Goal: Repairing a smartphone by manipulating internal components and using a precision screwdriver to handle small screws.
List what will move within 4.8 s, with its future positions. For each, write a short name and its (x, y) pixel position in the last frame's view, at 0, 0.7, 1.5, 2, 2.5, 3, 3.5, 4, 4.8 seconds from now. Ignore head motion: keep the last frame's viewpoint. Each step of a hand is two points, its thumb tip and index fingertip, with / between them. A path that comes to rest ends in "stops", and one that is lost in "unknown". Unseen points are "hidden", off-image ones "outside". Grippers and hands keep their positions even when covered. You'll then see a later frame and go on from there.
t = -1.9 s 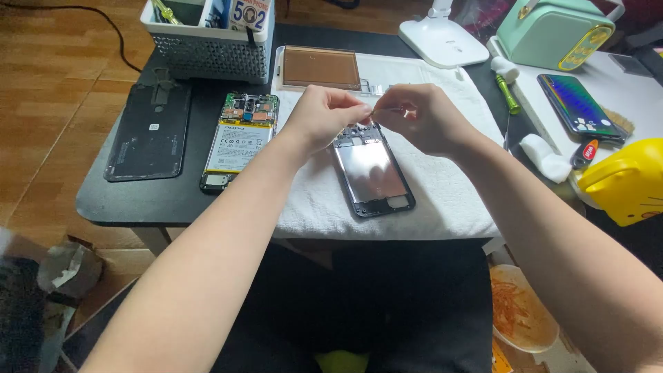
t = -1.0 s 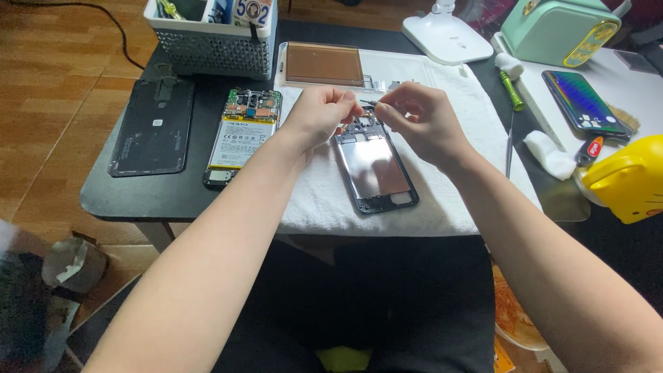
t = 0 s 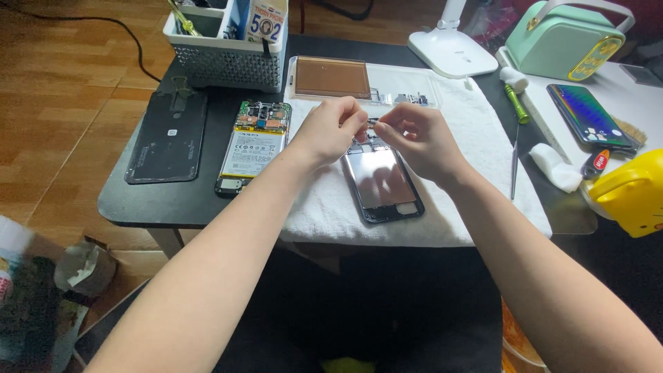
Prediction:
black phone midframe with silver plate: (380, 171) (380, 171) (380, 171) (380, 171) (380, 171) (380, 171) (380, 171) (380, 174) (372, 127)
thin metal precision screwdriver bit: (375, 120) (387, 135) (380, 133) (381, 134) (382, 139) (404, 136) (458, 117) (448, 94) (439, 91)
left hand: (363, 110)/(366, 131) (359, 95)/(352, 137) (367, 138)/(373, 132) (369, 136)/(375, 129) (372, 143)/(377, 137) (349, 79)/(350, 113) (355, 109)/(346, 119) (337, 124)/(322, 122) (374, 86)/(374, 96)
right hand: (372, 123)/(373, 123) (380, 137)/(379, 131) (379, 137)/(379, 130) (377, 137)/(377, 130) (380, 143)/(379, 135) (398, 140)/(399, 139) (441, 124)/(451, 132) (439, 100)/(441, 106) (446, 104)/(449, 108)

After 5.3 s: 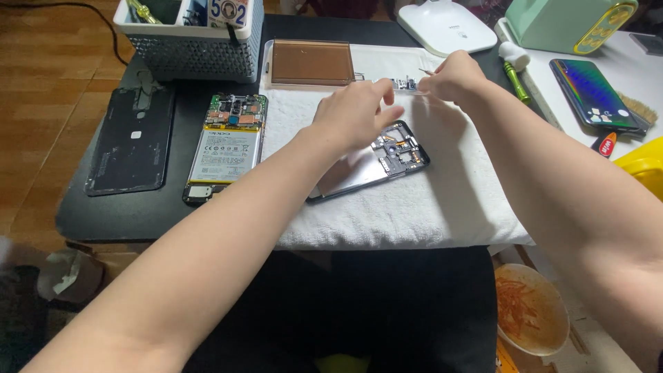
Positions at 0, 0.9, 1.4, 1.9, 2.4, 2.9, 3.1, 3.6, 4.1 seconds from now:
black phone midframe with silver plate: (360, 164) (353, 151) stops
thin metal precision screwdriver bit: (428, 72) (419, 133) (411, 136) (425, 140) (418, 137) (417, 138) (417, 137) (421, 125) (418, 132)
left hand: (401, 107)/(384, 107) (386, 140)/(392, 115) (394, 143)/(394, 107) (391, 138)/(394, 112) (393, 141)/(395, 121) (392, 142)/(395, 120) (392, 142)/(394, 121) stops
right hand: (424, 89)/(438, 92) (419, 138)/(414, 133) (411, 140)/(403, 137) (416, 154)/(410, 141) (413, 152)/(405, 140) (412, 151)/(406, 142) (411, 150)/(404, 141) (408, 148)/(406, 142) (404, 154)/(403, 144)

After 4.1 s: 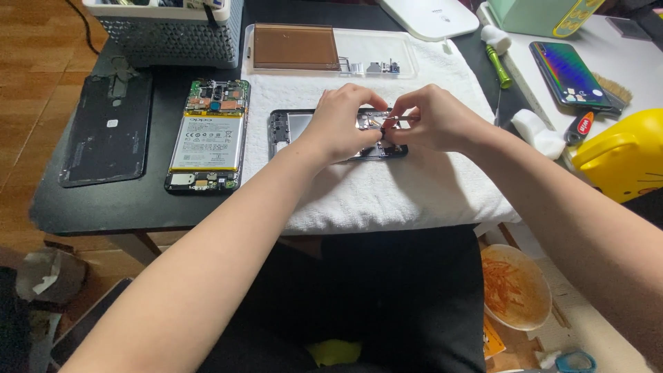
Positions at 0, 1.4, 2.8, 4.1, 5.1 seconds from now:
thin metal precision screwdriver bit: (402, 117) (404, 115) (417, 101) (428, 124) (428, 126)
left hand: (376, 133)/(384, 109) (393, 115)/(394, 116) (351, 70)/(353, 81) (223, 70)/(247, 69) (246, 70)/(252, 70)
right hand: (389, 139)/(388, 130) (392, 131)/(392, 129) (416, 95)/(405, 110) (426, 121)/(416, 124) (423, 123)/(415, 126)

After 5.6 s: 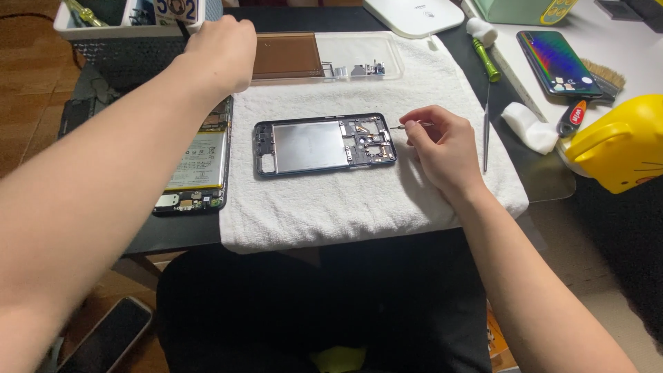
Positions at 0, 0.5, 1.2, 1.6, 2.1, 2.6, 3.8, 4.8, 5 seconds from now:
thin metal precision screwdriver bit: (411, 126) (402, 114) (348, 95) (352, 91) (365, 86) (396, 88) (387, 115) stops
left hand: (225, 75)/(238, 55) (290, 120)/(278, 111) (322, 101)/(307, 101) (328, 101)/(311, 94) (341, 95)/(321, 95) (374, 105)/(355, 92) (366, 141)/(375, 135) stops
right hand: (407, 123)/(399, 125) (394, 107)/(394, 115) (347, 84)/(340, 98) (350, 78)/(344, 94) (363, 68)/(358, 91) (389, 75)/(393, 95) (379, 112)/(374, 126) stops

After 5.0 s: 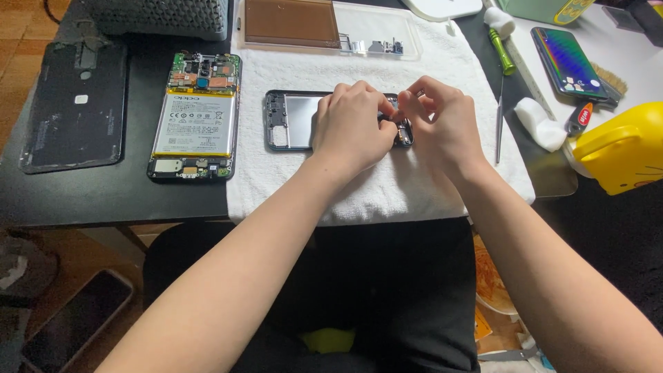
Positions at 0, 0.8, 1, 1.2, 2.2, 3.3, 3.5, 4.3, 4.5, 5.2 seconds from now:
thin metal precision screwdriver bit: (409, 104) (411, 106) (412, 106) (413, 105) (416, 106) (425, 109) (425, 109) (432, 102) (431, 88) (432, 85)
left hand: (385, 123)/(391, 115) (381, 121)/(387, 119) (383, 120)/(389, 116) (388, 121)/(389, 120) (372, 110)/(380, 108) (377, 122)/(380, 122) (376, 124)/(378, 123) (386, 104)/(382, 106) (398, 105)/(398, 99) (400, 95)/(390, 83)
right hand: (403, 93)/(398, 107) (400, 90)/(400, 108) (400, 90)/(401, 108) (400, 90)/(401, 108) (407, 90)/(404, 108) (416, 94)/(409, 104) (415, 94)/(408, 106) (426, 84)/(414, 100) (436, 70)/(420, 86) (432, 67)/(417, 83)

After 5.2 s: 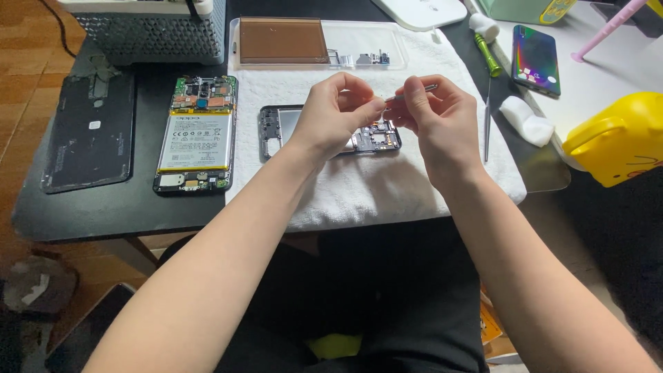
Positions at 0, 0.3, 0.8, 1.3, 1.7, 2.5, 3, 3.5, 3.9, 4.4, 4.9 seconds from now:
thin metal precision screwdriver bit: (411, 93) (411, 91) (409, 92) (407, 90) (412, 90) (397, 103) (391, 110) (391, 106) (394, 109) stops
left hand: (384, 104)/(375, 93) (381, 105)/(370, 97) (378, 107)/(367, 100) (378, 96)/(364, 96) (382, 93)/(369, 98) (376, 125)/(380, 110) (379, 131)/(381, 126) (372, 129)/(380, 128) stops
right hand: (409, 77)/(398, 92) (403, 78)/(395, 92) (400, 79)/(390, 94) (407, 72)/(393, 90) (413, 70)/(400, 95) (381, 91)/(386, 110) (384, 102)/(383, 116) (384, 106)/(387, 120) (385, 104)/(390, 120) stops

